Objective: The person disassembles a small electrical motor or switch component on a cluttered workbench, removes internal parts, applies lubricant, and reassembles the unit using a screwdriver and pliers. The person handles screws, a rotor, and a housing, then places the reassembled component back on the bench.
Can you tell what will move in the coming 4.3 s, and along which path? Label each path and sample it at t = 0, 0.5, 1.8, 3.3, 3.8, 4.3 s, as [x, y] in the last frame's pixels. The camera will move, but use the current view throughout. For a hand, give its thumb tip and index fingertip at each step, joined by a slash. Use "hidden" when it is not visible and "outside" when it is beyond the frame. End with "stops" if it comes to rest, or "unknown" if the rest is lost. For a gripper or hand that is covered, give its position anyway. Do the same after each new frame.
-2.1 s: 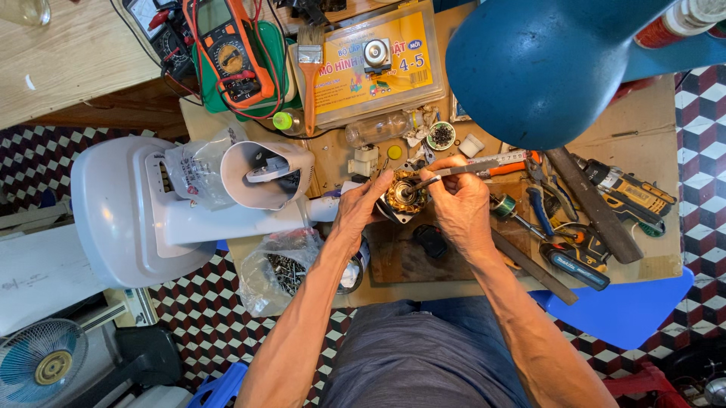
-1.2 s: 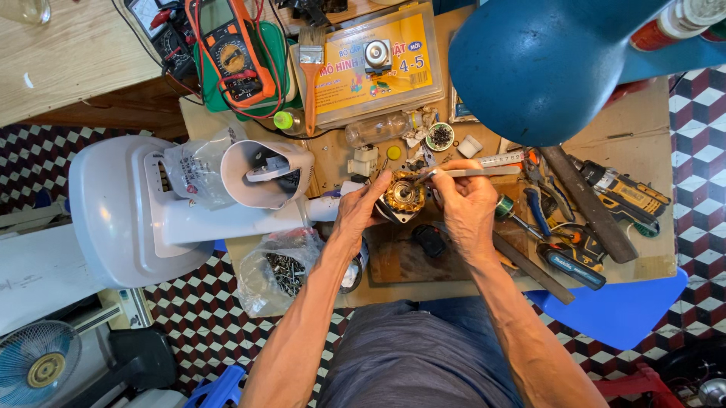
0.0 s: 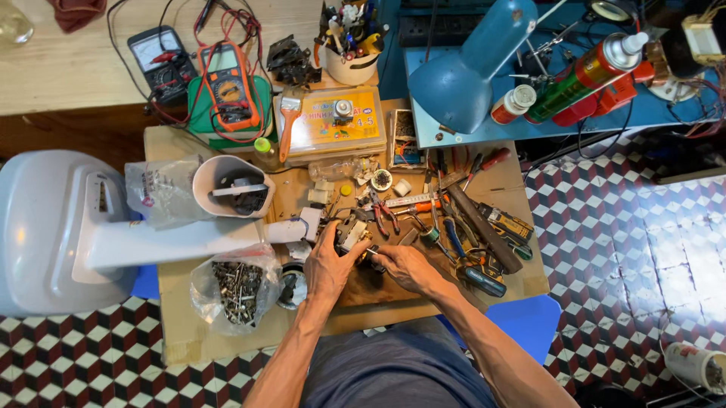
motor stator with copper windings: [351, 235] [355, 249] [337, 274] [352, 279] stops
motor rotor with shaft: [371, 254] [377, 266] [405, 265] [423, 255] stops
left hand: [367, 244]/[337, 222] [372, 255]/[338, 236] [349, 267]/[317, 270] [383, 274]/[367, 262] [393, 252]/[405, 249] [397, 253]/[407, 251]
right hand: [375, 256]/[382, 260] [382, 267]/[381, 272] [420, 276]/[415, 274] [438, 267]/[434, 263] stops

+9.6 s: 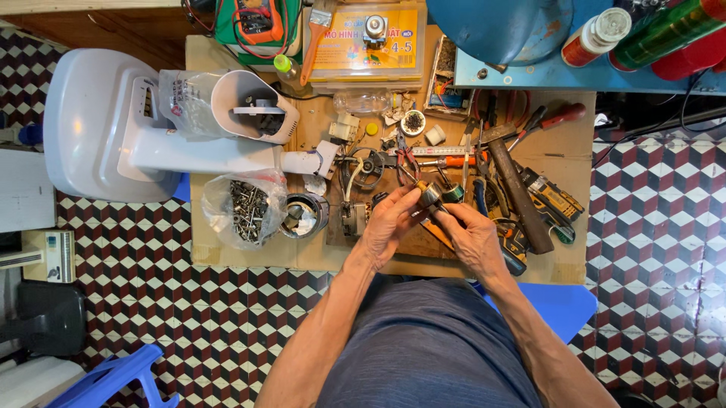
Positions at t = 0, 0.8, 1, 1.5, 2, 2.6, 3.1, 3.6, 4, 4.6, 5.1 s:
motor rotor with shaft: [430, 197] [399, 190] [401, 192] [400, 194] stops
small brass bushing: [421, 186] [408, 179] [412, 182] [412, 186] [412, 187] [412, 187] [410, 186] [410, 186] [410, 187] [411, 187] hidden
left hand: [413, 194]/[420, 187] [406, 197]/[402, 174] [413, 204]/[401, 177] stops
right hand: [439, 215]/[436, 210] [436, 174]/[428, 171] [429, 175]/[418, 173] [427, 180]/[418, 178] [425, 183]/[416, 178] [424, 186]/[418, 184] [428, 185]/[422, 178] [423, 188]/[417, 180] [422, 188]/[415, 182] [422, 188]/[415, 180] [416, 190]/[414, 190]

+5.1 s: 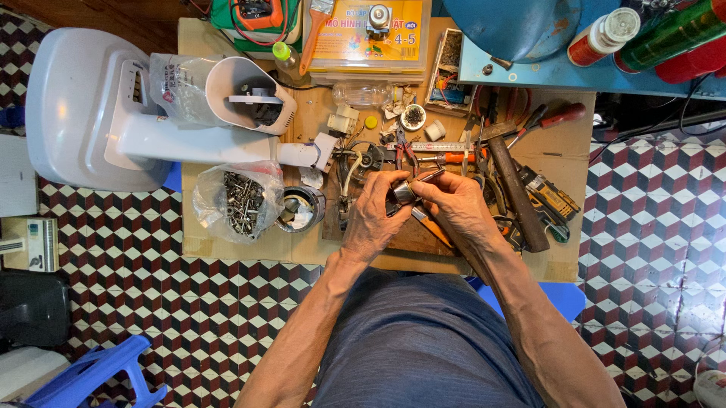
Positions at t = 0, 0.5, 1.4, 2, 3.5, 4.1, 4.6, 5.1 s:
motor rotor with shaft: [403, 193] [408, 191] [388, 227] [389, 239] [307, 199] [385, 195] [392, 193] [393, 194]
left hand: [412, 204]/[404, 175] [419, 202]/[413, 177] [383, 243]/[395, 207] [390, 251]/[404, 218] [316, 213]/[310, 188] [398, 206]/[388, 183] [403, 204]/[395, 181] [405, 203]/[399, 182]
right hand: [417, 185]/[414, 185] [428, 185]/[423, 190] [402, 220]/[405, 239] [403, 236]/[399, 250] [509, 195]/[508, 199] [560, 68]/[563, 69] [550, 74]/[556, 72] [541, 70]/[558, 52]

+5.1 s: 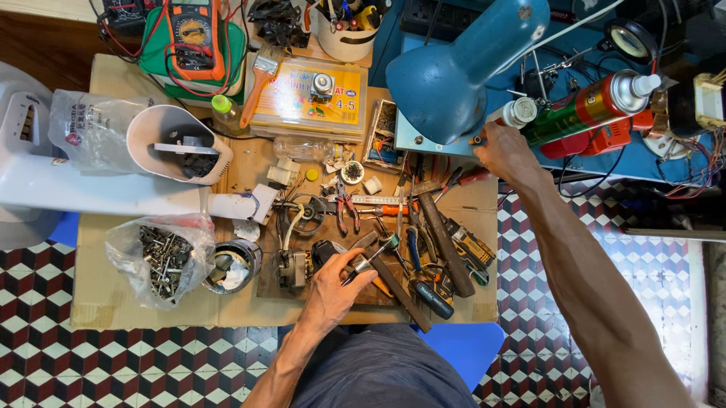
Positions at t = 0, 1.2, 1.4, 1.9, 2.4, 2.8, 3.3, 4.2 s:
motor rotor with shaft: [360, 264] hidden hidden [393, 288] [379, 287] [393, 292] [366, 292] hidden
small brass bushing: [476, 141] [500, 160] stops
white flip-top bottle with red label: [513, 116] [410, 223] [404, 233] [393, 250] [379, 247] [393, 250] [452, 270] [436, 274]
left hand: [373, 274]/[364, 251] [416, 270]/[390, 210] [410, 251]/[402, 210] [411, 274]/[400, 233] [398, 266]/[385, 233] [413, 274]/[397, 235] [374, 300]/[365, 279] [397, 233]/[411, 234]
right hand: [476, 151]/[486, 137] [421, 235]/[428, 208] [414, 247]/[424, 218] [432, 221]/[427, 216] [427, 252]/[417, 251] [406, 277]/[401, 230] [443, 287]/[467, 259] [435, 298]/[458, 264]

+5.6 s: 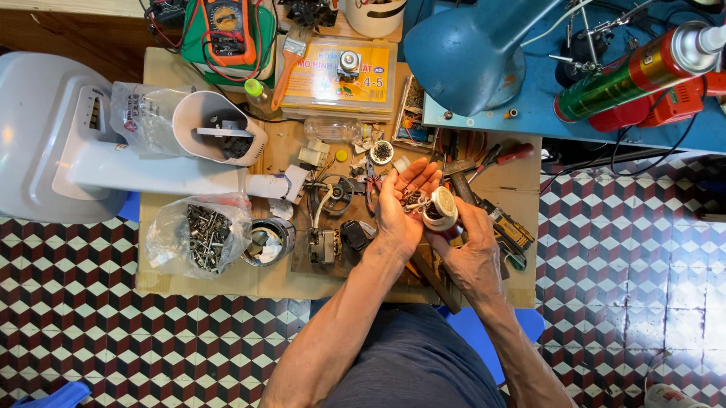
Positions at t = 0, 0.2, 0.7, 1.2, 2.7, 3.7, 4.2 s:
white flip-top bottle with red label: [442, 215] [446, 214] [446, 211] [469, 209] [533, 92] stops
left hand: [392, 170]/[423, 161] [394, 169]/[424, 161] [398, 168]/[429, 164] [406, 166]/[436, 158] [382, 161]/[416, 143] [380, 162]/[420, 144] [373, 164]/[426, 148]
right hand: [427, 235]/[451, 196] [429, 234]/[452, 196] [431, 232]/[456, 197] [446, 223]/[470, 200] [423, 205]/[427, 202] [430, 201]/[430, 195] [404, 205]/[408, 190]

